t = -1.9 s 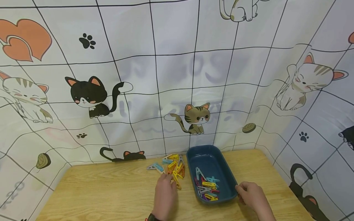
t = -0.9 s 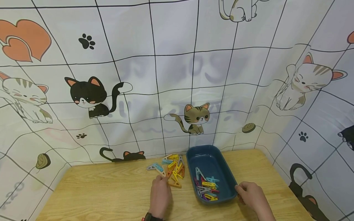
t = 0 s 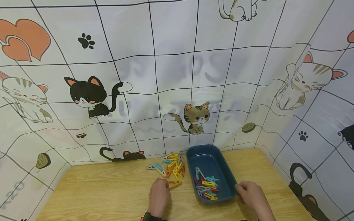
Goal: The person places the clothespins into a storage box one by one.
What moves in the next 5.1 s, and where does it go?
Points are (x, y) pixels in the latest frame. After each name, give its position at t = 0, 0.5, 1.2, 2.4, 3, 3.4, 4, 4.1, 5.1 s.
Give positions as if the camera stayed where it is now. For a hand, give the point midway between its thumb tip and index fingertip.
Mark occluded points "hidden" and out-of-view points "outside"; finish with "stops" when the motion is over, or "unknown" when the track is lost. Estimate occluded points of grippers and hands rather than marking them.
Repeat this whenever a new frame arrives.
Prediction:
amber clothespin: (175, 184) (177, 179) (193, 178) (213, 189) stops
left hand: (170, 189) (174, 185) (192, 187) (208, 193) (191, 184) (185, 181) (182, 183) (182, 184) (181, 181)

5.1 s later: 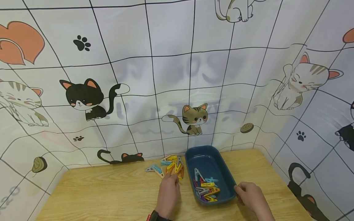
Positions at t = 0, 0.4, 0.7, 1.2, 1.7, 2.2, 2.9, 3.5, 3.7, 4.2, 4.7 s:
yellow clothespin: (176, 172) (180, 172) (192, 176) (203, 182) (206, 184) stops
left hand: (180, 183) (186, 182) (195, 183) (205, 191) (204, 190) (186, 180) (180, 174) (179, 173) (178, 174) (177, 178) (179, 181)

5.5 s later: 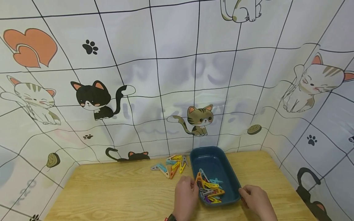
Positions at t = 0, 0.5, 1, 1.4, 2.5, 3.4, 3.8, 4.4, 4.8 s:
orange clothespin: (198, 180) (205, 180) (205, 184) stops
yellow clothespin: (175, 166) (175, 166) (175, 166) (175, 166) (175, 166) (175, 165) (175, 164) (186, 164) (196, 170)
left hand: (198, 186) (204, 187) (203, 186) (191, 180) (177, 170) (175, 170) (176, 168) (186, 169) (197, 174)

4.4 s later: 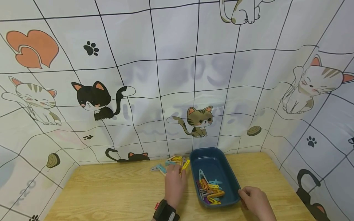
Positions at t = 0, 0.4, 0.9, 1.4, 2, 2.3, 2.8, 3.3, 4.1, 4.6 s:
yellow clothespin: (185, 165) (196, 171) (197, 177) stops
red-orange clothespin: (172, 175) (172, 175) (172, 175) (172, 175) (172, 175) (172, 175) (174, 175) (177, 173) (178, 172) (181, 171)
left hand: (186, 170) (196, 175) (201, 180) (194, 177) (178, 172) (173, 171) (172, 172) (173, 173) (176, 176) (183, 176)

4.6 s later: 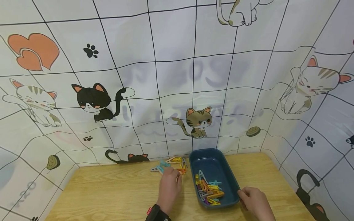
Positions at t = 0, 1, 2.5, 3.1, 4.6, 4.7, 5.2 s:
red-orange clothespin: (181, 172) (203, 183) (209, 168) stops
left hand: (183, 177) (205, 188) (176, 175) (165, 172) (157, 169) (157, 170) (158, 172)

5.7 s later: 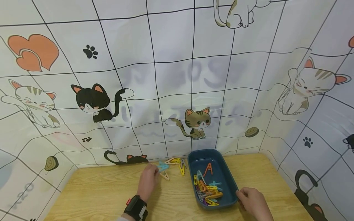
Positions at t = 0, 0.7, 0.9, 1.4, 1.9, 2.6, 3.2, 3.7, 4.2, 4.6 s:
light blue clothespin: (163, 168) (181, 174) (189, 177) (203, 181) (209, 179) stops
gray clothespin: (153, 173) (153, 173) (153, 173) (153, 173) (153, 173) (153, 173) hidden hidden (158, 166) hidden
left hand: (161, 174) (179, 180) (187, 182) (200, 186) (198, 186) (174, 180) (162, 175) (160, 173) stops

